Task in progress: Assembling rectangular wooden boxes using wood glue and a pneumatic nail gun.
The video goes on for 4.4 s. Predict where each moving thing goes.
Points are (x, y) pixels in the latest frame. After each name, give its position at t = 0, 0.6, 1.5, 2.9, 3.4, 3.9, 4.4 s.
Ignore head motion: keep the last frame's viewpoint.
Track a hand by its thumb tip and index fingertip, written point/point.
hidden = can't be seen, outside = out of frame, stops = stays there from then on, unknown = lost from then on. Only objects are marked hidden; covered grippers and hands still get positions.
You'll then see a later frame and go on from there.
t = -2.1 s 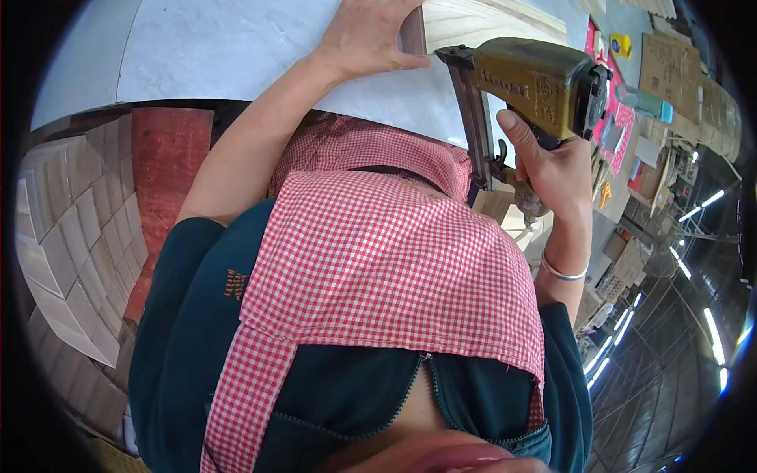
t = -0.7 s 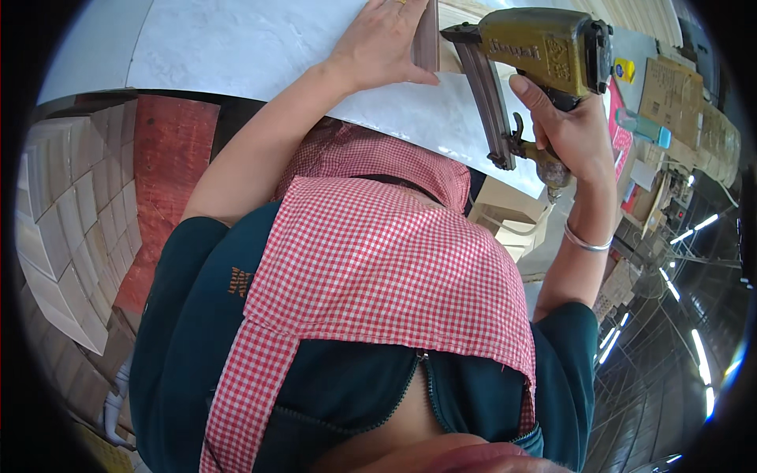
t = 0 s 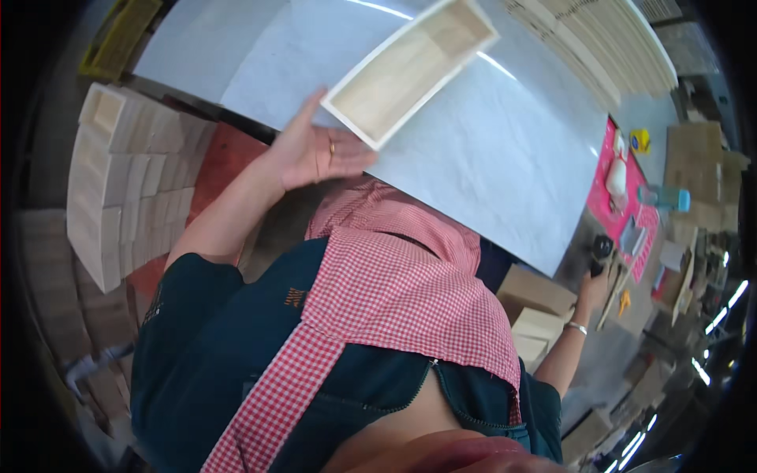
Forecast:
pneumatic nail gun: (600, 254) (595, 238) (601, 255) stops
rectangular wooden box: (409, 69) (372, 65) (97, 139) hidden hidden hidden hidden
grooved wooden board: hidden hidden hidden (508, 7) (505, 21) (466, 64) (446, 63)
left hand: (345, 92)/(364, 122) (355, 92)/(343, 83) (78, 176)/(72, 170) (230, 67)/(225, 41) outside/(438, 9) (441, 44)/(434, 53) (373, 34)/(395, 12)
right hand: (589, 268)/(604, 261) (599, 248)/(606, 249) (547, 147)/(553, 137) (613, 97)/(604, 109) (616, 136)/(603, 137) (598, 182)/(588, 191) (562, 162)/(573, 139)

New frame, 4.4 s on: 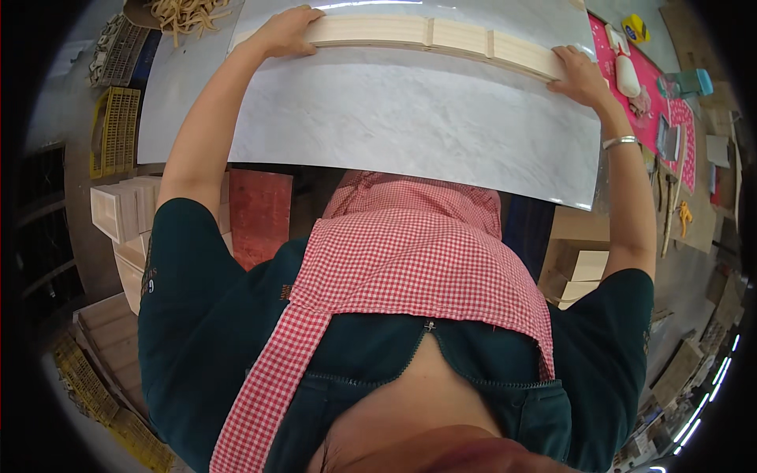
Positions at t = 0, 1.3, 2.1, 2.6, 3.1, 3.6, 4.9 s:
grooved wooden board: (402, 32) (403, 117) (397, 142) stops
grooved wooden board: hidden (410, 71) (410, 71) (410, 71) (397, 65) (395, 49) outside
left hand: (308, 44)/(318, 14) (302, 131)/(299, 94) (299, 145)/(294, 114) (343, 134)/(348, 105) (366, 138)/(372, 113) (439, 80)/(454, 42) unknown
right hand: (558, 80)/(558, 51) (556, 168)/(565, 133) (565, 147)/(567, 122) (569, 141)/(568, 120) (573, 116)/(568, 94) (596, 104)/(592, 90) (387, 18)/outside

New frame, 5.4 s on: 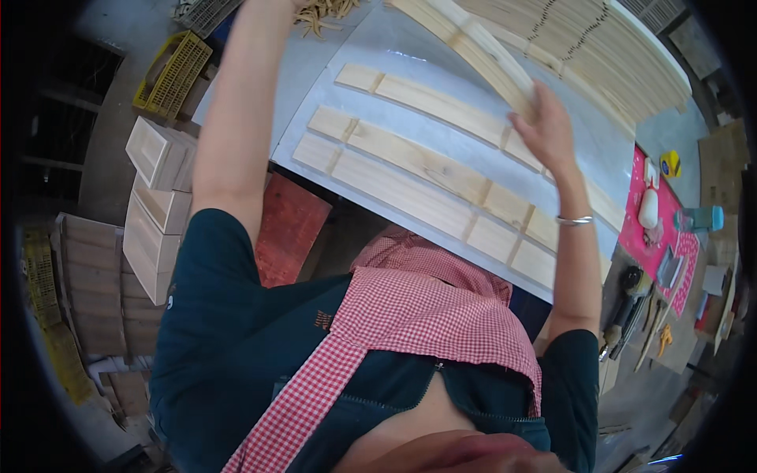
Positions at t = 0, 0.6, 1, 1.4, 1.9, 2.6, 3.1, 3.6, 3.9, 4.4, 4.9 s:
grooved wooden board: (432, 210) (432, 210) (432, 210) (432, 210) (432, 210) (432, 210) (432, 210) (432, 210) (432, 210) (432, 210) (448, 215)
grooved wooden board: (455, 30) (486, 88) (494, 96) (488, 126) (497, 129) stops
grooved wooden board: hidden hidden hidden hidden (514, 49) (516, 101) (516, 119) (513, 117) (509, 116) (501, 118) (513, 111)
left hand: outside (422, 63)/(424, 73) (405, 67)/(402, 47) (389, 94)/(389, 73) (383, 97)/(381, 75) (444, 66)/(445, 44) (401, 77)/(401, 58) (371, 66)/(362, 49) (366, 72)/(353, 57) (363, 70)/(344, 54) (329, 136)/(317, 103)
right hand: (515, 115)/(532, 81) (597, 168)/(602, 142) (597, 164)/(605, 155) (600, 148)/(607, 141) (590, 110)/(595, 94) (605, 179)/(608, 160) (585, 163)/(594, 155) (623, 196)/(628, 192) (622, 210)/(624, 209) (620, 210)/(624, 206) (604, 262)/(609, 259)

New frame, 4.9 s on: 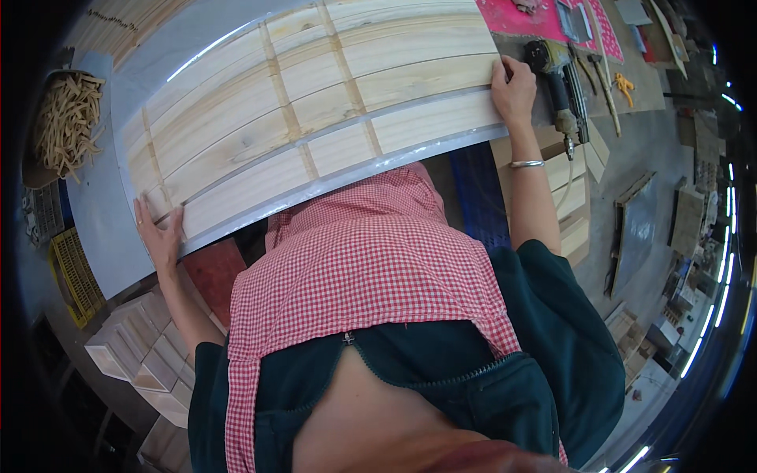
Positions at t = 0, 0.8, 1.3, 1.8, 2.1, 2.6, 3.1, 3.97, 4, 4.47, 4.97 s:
grooved wooden board: (305, 163) (300, 165) (310, 155) (302, 147) (300, 134) (300, 126) (307, 113) stops
grooved wooden board: (287, 124) (273, 130) (279, 108) (289, 85) stops
left hand: (175, 207)/(145, 196) (169, 219)/(146, 196) (160, 198)/(143, 179) (171, 235)/(145, 215) (167, 227)/(144, 208) (168, 222)/(144, 204) (165, 219)/(144, 202) (298, 16)/outside (303, 15)/outside unknown
right hand: (497, 66)/(502, 60) (501, 61)/(504, 53) (497, 52)/(501, 43) (503, 90)/(508, 80) (500, 77)/(503, 67) (500, 77)/(500, 63) (509, 68)/(513, 51) outside outside outside outside

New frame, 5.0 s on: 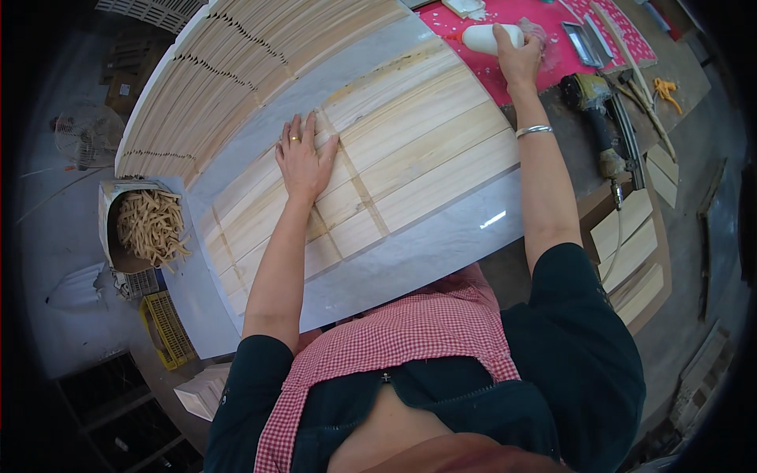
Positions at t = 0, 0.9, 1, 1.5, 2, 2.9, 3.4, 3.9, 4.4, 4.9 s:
white glue bottle with red nozzle: (490, 39) (544, 91) (552, 100) (582, 150) (566, 133) (532, 85) (509, 55) (498, 38) (550, 98) (583, 122)
right hand: (496, 27)/(518, 35) (551, 75)/(567, 80) (560, 86)/(575, 88) (593, 138)/(602, 139) (578, 122)/(589, 124) (540, 75)/(557, 80) (515, 44)/(536, 50) (498, 25)/(518, 25) (557, 83)/(574, 86) (594, 113)/(600, 115)

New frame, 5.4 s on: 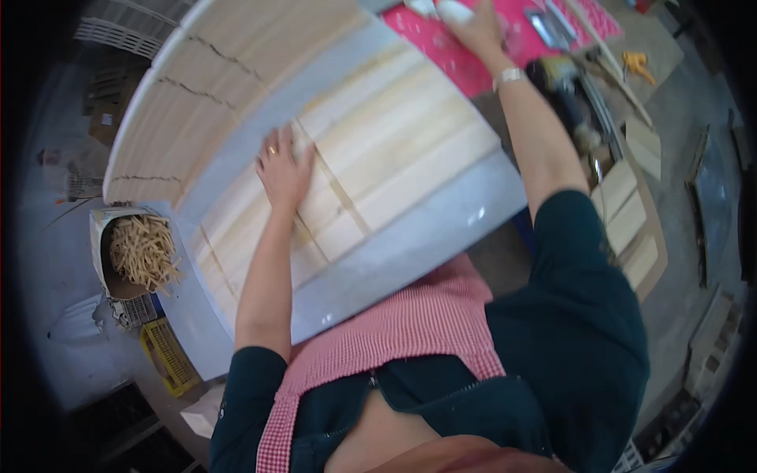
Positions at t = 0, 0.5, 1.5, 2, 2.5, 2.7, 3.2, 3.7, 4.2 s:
white glue bottle with red nozzle: (457, 14) hidden hidden hidden (454, 23) (454, 23) (454, 23) (454, 23) (440, 16)
pink rag: hidden hidden (523, 71) (514, 133) (513, 130) (511, 64) (518, 40) stops
left hand: (309, 147)/(285, 128) (333, 156)/(305, 122) unknown
right hand: (443, 13)/(469, 11) (533, 132)/(533, 126) (509, 60)/(512, 59) (526, 145)/(512, 139) (521, 135)/(514, 135) (515, 87)/(510, 87) (335, 80)/(337, 63) (326, 84)/(332, 78) (428, 20)/(451, 5)

